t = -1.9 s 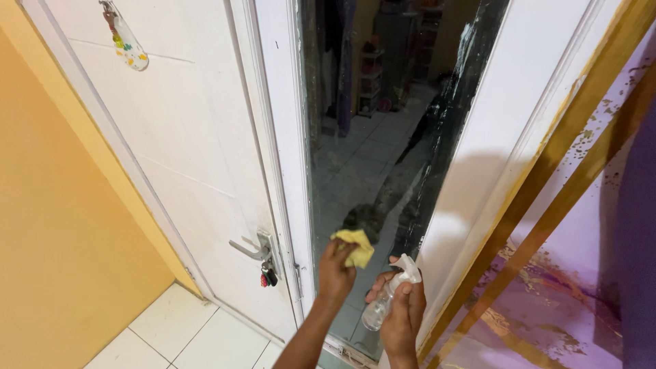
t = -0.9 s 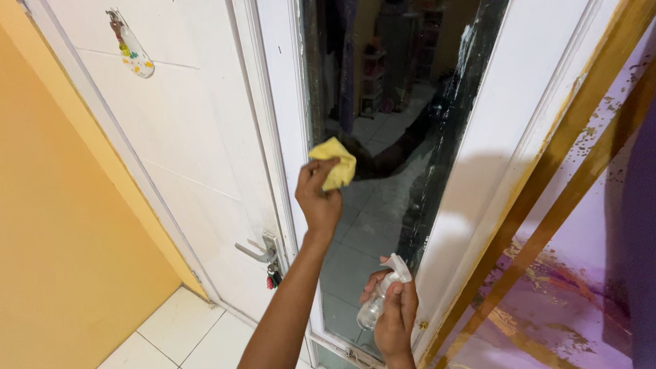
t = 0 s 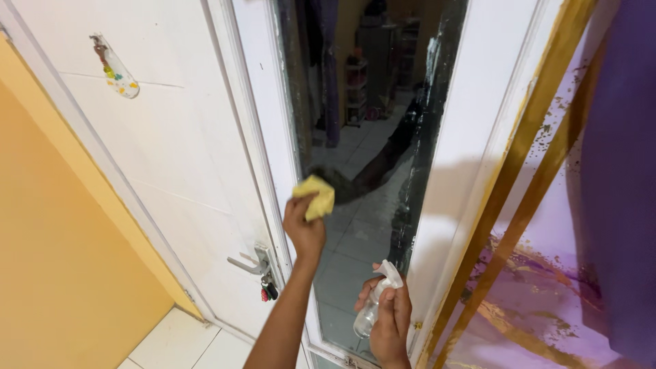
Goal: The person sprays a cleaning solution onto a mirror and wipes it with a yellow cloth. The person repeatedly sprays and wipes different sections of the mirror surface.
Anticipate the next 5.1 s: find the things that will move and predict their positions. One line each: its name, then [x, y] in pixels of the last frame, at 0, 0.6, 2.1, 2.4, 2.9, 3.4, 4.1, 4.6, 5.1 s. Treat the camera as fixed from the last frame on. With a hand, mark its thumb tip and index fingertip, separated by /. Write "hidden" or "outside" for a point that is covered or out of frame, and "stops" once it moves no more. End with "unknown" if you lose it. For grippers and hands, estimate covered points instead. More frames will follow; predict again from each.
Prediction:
yellow cloth: [315, 196] [315, 173] [315, 140] [341, 231] [335, 164] [351, 150] [362, 151] [361, 234] [364, 190]
clear spray bottle: [375, 299] [387, 295] [394, 297] [395, 299] [396, 298] [397, 300] [394, 304] [403, 306] [401, 305]
left hand: [311, 216]/[313, 191] [313, 195]/[317, 170] [310, 168]/[318, 138] [334, 250]/[341, 226] [328, 190]/[337, 161] [341, 180]/[352, 150] [353, 178]/[363, 150] [354, 253]/[362, 229] [359, 216]/[366, 189]
right hand: [390, 285]/[374, 266] [403, 280]/[388, 263] [411, 284]/[394, 266] [411, 285]/[395, 267] [410, 285]/[394, 267] [412, 287]/[396, 269] [408, 290]/[392, 272] [419, 294]/[405, 274] [416, 294]/[401, 274]

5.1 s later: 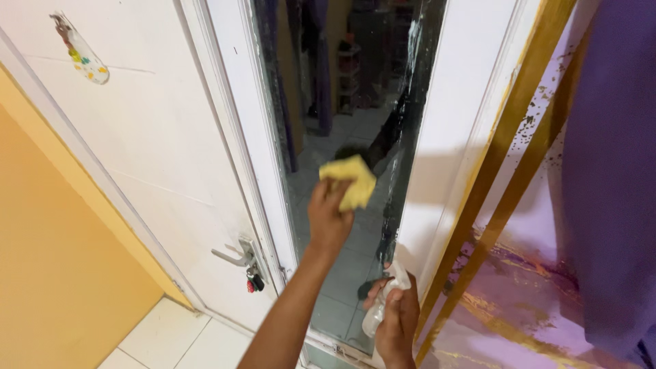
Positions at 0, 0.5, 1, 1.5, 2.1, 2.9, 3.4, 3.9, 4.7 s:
yellow cloth: [350, 181] [362, 122] [359, 232] [363, 183] [374, 141] [389, 143] [384, 181] [372, 244] [358, 260]
clear spray bottle: [384, 299] [384, 297] [392, 297] [402, 294] [400, 287] [409, 291] [399, 289] [397, 290] [393, 289]
left hand: [344, 208]/[351, 180] [353, 157]/[362, 123] [352, 253]/[360, 227] [359, 212]/[364, 182] [366, 178]/[375, 142] [383, 178]/[391, 142] [385, 210]/[389, 178] [371, 268]/[377, 242] [354, 279]/[361, 256]
right hand: [400, 289]/[386, 268] [400, 285]/[384, 262] [411, 284]/[396, 261] [423, 285]/[409, 262] [422, 277]/[407, 253] [430, 279]/[415, 256] [422, 277]/[406, 254] [419, 278]/[405, 256] [414, 278]/[400, 256]

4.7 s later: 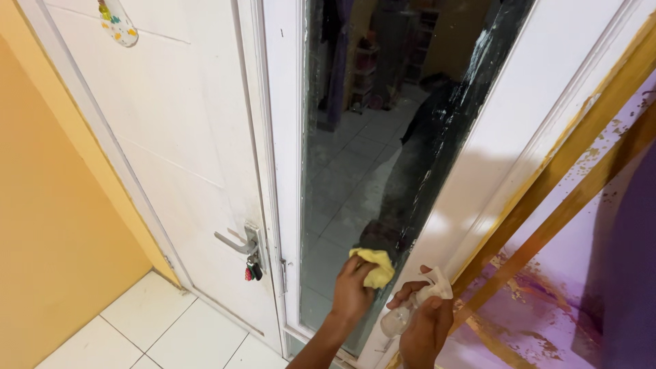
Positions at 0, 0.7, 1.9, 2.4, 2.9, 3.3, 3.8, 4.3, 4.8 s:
yellow cloth: [373, 266] [377, 260] [394, 172] [357, 265] [358, 235] [337, 241] [360, 270] [371, 260] [390, 242]
clear spray bottle: [414, 303] [403, 307] [393, 303] [391, 298] [362, 282] [334, 283] [334, 304] [331, 302] [345, 295]
left hand: [367, 285]/[377, 263] [368, 279]/[378, 256] [381, 200]/[393, 170] [362, 282]/[363, 262] [349, 250]/[360, 242] [334, 246]/[342, 248] [348, 269]/[347, 254] [316, 277]/[338, 267] [333, 256]/[364, 259]
right hand: [440, 296]/[423, 270] [429, 299]/[412, 272] [414, 291]/[399, 266] [407, 284]/[395, 264] [366, 280]/[363, 260] [348, 282]/[357, 262] [373, 272]/[350, 272] [383, 260]/[363, 254] [405, 243]/[381, 235]

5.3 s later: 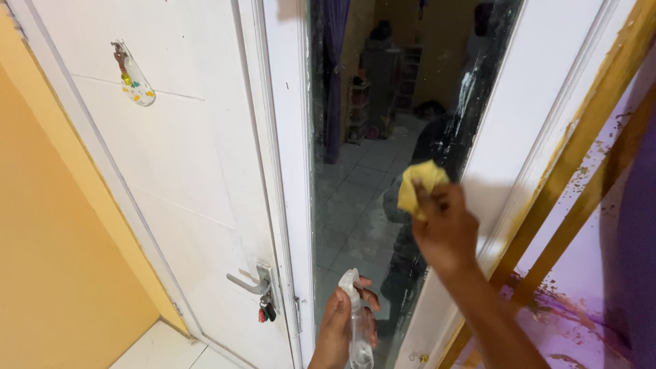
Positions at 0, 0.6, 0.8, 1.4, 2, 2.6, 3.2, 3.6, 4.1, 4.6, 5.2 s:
yellow cloth: [422, 189] [422, 180] [410, 209] [430, 177] [435, 169] [417, 201] [415, 206] [401, 235] [421, 188] [404, 219] [395, 244]
clear spray bottle: [357, 323] [361, 336] [355, 337] [361, 354] [366, 357] [359, 338] [365, 341] [350, 338] [356, 339] [356, 343] [352, 338]
left hand: [337, 286]/[369, 284] [344, 300]/[371, 291] [337, 310]/[363, 293] [342, 325]/[373, 308] [348, 324]/[381, 309] [334, 307]/[366, 291] [343, 314]/[373, 295] [326, 315]/[358, 291] [333, 318]/[364, 297] [338, 317]/[365, 297] [330, 312]/[360, 294]
right hand: [416, 219]/[412, 186] [416, 205]/[413, 181] [405, 235]/[404, 209] [422, 208]/[419, 186] [433, 193]/[430, 169] [415, 223]/[415, 209] [413, 229]/[411, 209] [407, 255]/[403, 235] [416, 215]/[412, 191] [405, 236]/[401, 222] [403, 260]/[392, 239]

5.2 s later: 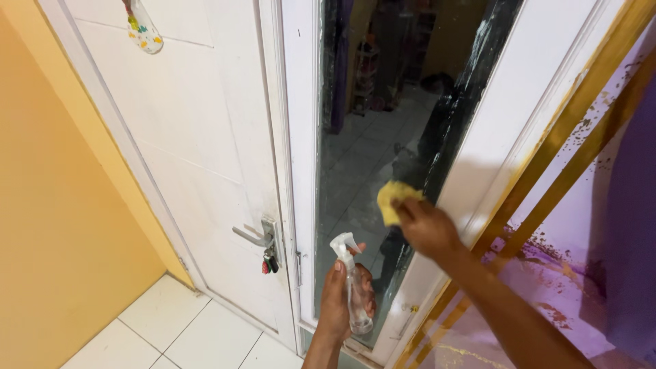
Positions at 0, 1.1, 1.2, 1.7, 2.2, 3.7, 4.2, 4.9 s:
yellow cloth: [398, 202] [421, 171] [411, 204] [419, 165] [421, 173] [423, 161] [398, 207] [399, 204]
right hand: [404, 217]/[395, 197] [408, 194]/[412, 168] [400, 221]/[404, 198] [411, 183]/[414, 160] [413, 190]/[416, 169] [411, 178]/[419, 155] [390, 222]/[393, 202] [390, 220]/[394, 198]

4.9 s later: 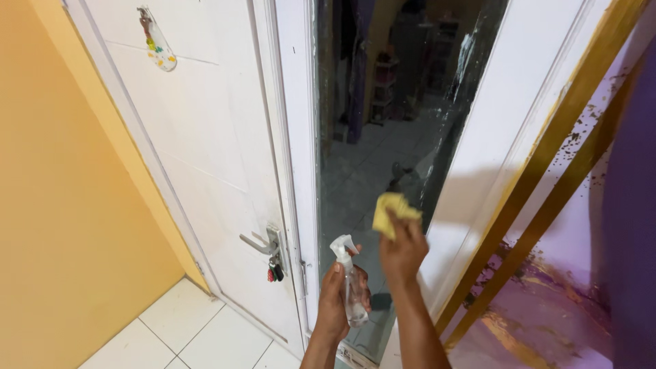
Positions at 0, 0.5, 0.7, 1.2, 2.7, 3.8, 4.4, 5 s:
yellow cloth: [395, 214] [388, 242] [398, 219] [386, 235] [383, 235] [411, 174] [390, 213] [375, 243]
right hand: [386, 230]/[389, 209] [382, 255]/[383, 235] [391, 231]/[394, 213] [379, 250]/[380, 229] [376, 250]/[375, 229] [400, 190]/[405, 170] [383, 229]/[385, 207] [370, 257]/[370, 237]

